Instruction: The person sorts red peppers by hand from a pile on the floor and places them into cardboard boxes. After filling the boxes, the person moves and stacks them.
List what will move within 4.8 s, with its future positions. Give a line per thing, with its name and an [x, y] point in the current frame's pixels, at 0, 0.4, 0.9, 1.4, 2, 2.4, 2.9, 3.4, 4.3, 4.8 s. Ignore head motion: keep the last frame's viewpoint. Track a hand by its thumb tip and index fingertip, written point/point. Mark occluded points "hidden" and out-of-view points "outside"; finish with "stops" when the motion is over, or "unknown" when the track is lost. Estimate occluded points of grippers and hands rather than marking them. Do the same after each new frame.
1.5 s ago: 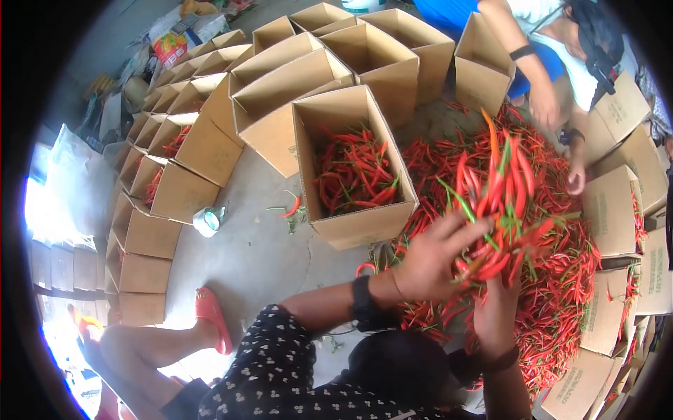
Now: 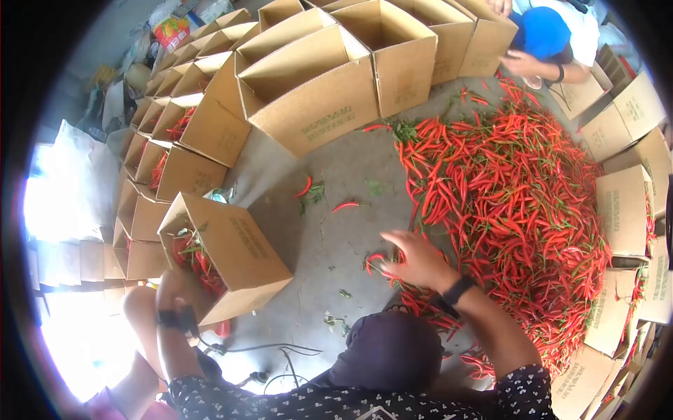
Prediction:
open cardboard box: [223, 257] [257, 278] stops
open cardboard box: [310, 92] [310, 92] [350, 151] [324, 146] stops
bunch of red peppers: hidden hidden hidden hidden hidden [536, 249] [526, 259] [523, 232] [366, 156] hidden
left hand: [181, 262]/[180, 252] [297, 108]/[285, 92] [377, 186]/[369, 174] [527, 206]/[527, 172] [538, 239]/[542, 199] [516, 278]/[516, 233] [504, 294]/[504, 247] [497, 277]/[504, 204] [304, 129]/[311, 119] [455, 238]/[466, 205]
right hand: [385, 267]/[386, 234] [431, 304]/[431, 285] [489, 294]/[499, 283] [590, 285]/[599, 290] [575, 265]/[585, 268] [546, 273]/[550, 265] [521, 284]/[525, 278] [526, 264]/[534, 249] [409, 170]/[414, 146] [521, 357]/[518, 383]

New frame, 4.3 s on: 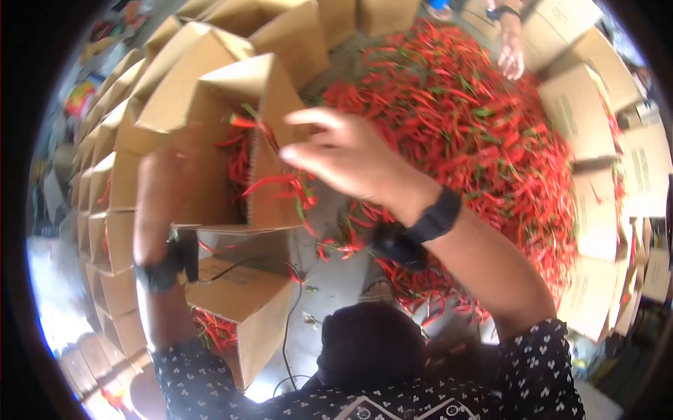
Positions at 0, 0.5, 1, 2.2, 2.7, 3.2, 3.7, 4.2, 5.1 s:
bunch of red peppers: hidden hidden [445, 257] [359, 108] hidden hidden hidden hidden hidden
left hand: [187, 154]/[192, 140] [397, 196]/[397, 157] [430, 275]/[444, 218] [335, 209]/[320, 100] [209, 163]/[199, 148] [389, 274]/[387, 233] [362, 108]/[349, 94] [447, 142]/[440, 116] [410, 226]/[388, 177]
right hand: [290, 153]/[294, 122] [518, 289]/[524, 314] [467, 253]/[476, 255] [380, 138]/[377, 89] [401, 176]/[406, 171] [422, 282]/[421, 290] [467, 231]/[462, 235] [461, 200]/[452, 206] [418, 205]/[420, 198]

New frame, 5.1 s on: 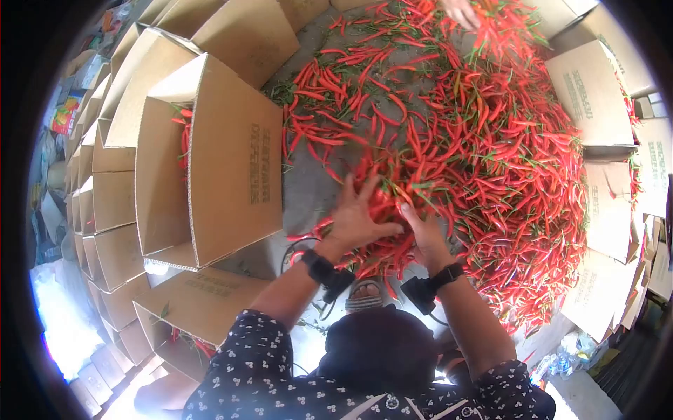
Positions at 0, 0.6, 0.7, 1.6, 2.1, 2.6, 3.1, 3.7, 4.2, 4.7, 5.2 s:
open cardboard box: [208, 163] [208, 163] [208, 163] [184, 171] [283, 146] [620, 382] [583, 412] [580, 375] stops
bunch of red peppers: [394, 199] [399, 212] [392, 203] hidden hidden hidden hidden hidden hidden hidden hidden
left hand: [395, 230]/[368, 173] [386, 258]/[370, 195] [379, 259]/[361, 190] [142, 212]/[138, 196] [153, 185]/[160, 168] unknown
right hand: [404, 206]/[408, 194] [400, 236]/[406, 213] [397, 240]/[401, 213] [157, 172]/[187, 131] [412, 208]/[407, 216] unknown

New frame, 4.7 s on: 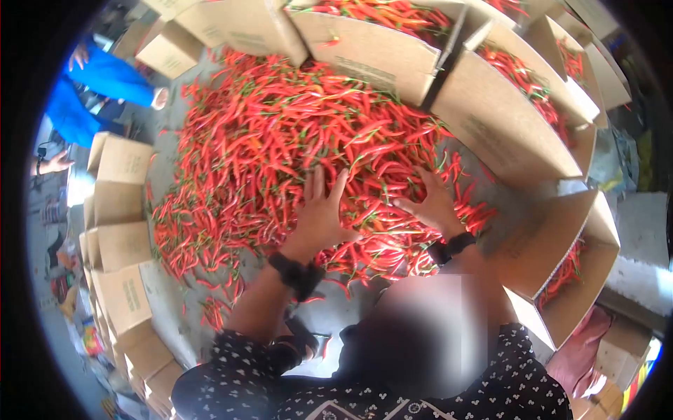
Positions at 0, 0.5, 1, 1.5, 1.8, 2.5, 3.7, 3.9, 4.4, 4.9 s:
open cardboard box: [206, 397] [206, 397] [206, 397] [206, 397] [206, 397] [206, 397] [173, 280] [182, 282] [164, 244] outside
bunch of red peppers: hidden [379, 203] [404, 214] [610, 288] [586, 267] hidden hidden hidden hidden hidden
left hand: [357, 237]/[342, 172] [379, 237]/[376, 185] [404, 255]/[405, 202] [571, 324]/[620, 287] [567, 304]/[597, 282] [190, 328]/[181, 319] [155, 296]/[144, 279] [160, 313]/[140, 312] [110, 317]/[111, 297] unknown
right hand: [397, 202]/[419, 164] [382, 211]/[408, 178] [401, 222]/[418, 196] [606, 315]/[623, 293] [568, 287]/[594, 272] [548, 248]/[560, 223] [237, 279]/[233, 225] [169, 280]/[183, 235] [183, 276]/[193, 267] unknown

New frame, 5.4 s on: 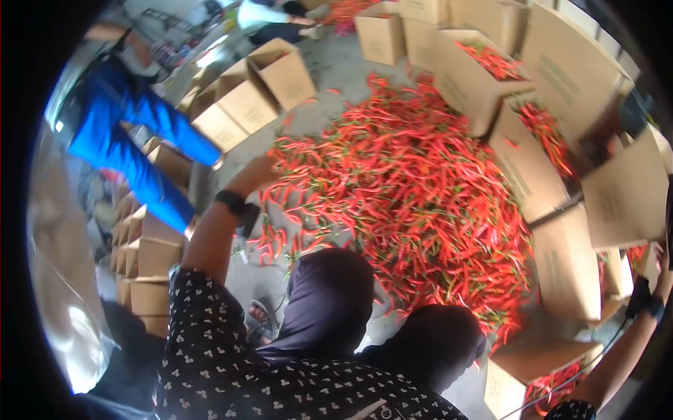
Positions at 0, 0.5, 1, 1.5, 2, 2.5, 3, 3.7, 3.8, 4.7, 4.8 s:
open cardboard box: [626, 194] [542, 64] stops
open cardboard box: [216, 118] [216, 118] [216, 118] [216, 118] [209, 119] [233, 101] [281, 120] [279, 127] stops
left hand: [278, 173]/[284, 162] [268, 231]/[250, 237] [271, 165]/[258, 160] [230, 96]/[213, 86] [236, 119]/[234, 119] [233, 98]/[233, 95] [260, 121]/[256, 112] [339, 148]/[337, 126] [355, 150]/[348, 130] [368, 190]/[370, 154] [369, 187]/[370, 153]

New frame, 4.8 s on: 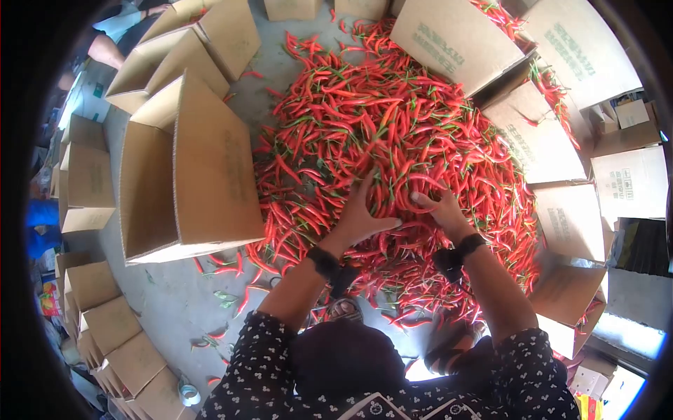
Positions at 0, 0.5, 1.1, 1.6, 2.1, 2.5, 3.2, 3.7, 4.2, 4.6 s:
bunch of red peppers: [400, 191] [363, 177] [125, 172] [174, 185] [174, 185] [174, 185] [174, 185] [174, 185] hidden hidden
bunch of red peppers: hidden hidden hidden hidden hidden hidden [424, 268] [408, 213] [110, 174] [145, 207]
left hand: [397, 230]/[368, 172] [365, 267]/[323, 181] [102, 187]/[93, 153] [235, 253]/[235, 223] [392, 256]/[387, 209] [391, 275]/[400, 220] [415, 297]/[419, 241] [392, 283]/[392, 204] [102, 209]/[95, 146] [113, 234]/[107, 219]
right hand: [413, 198]/[423, 183] [395, 215]/[397, 169] [99, 128]/[110, 137] [414, 122]/[426, 114] [491, 275]/[496, 282] [458, 273]/[476, 267] [436, 274]/[452, 261] [429, 260]/[458, 219] [52, 203]/[90, 97] [147, 166]/[163, 132]

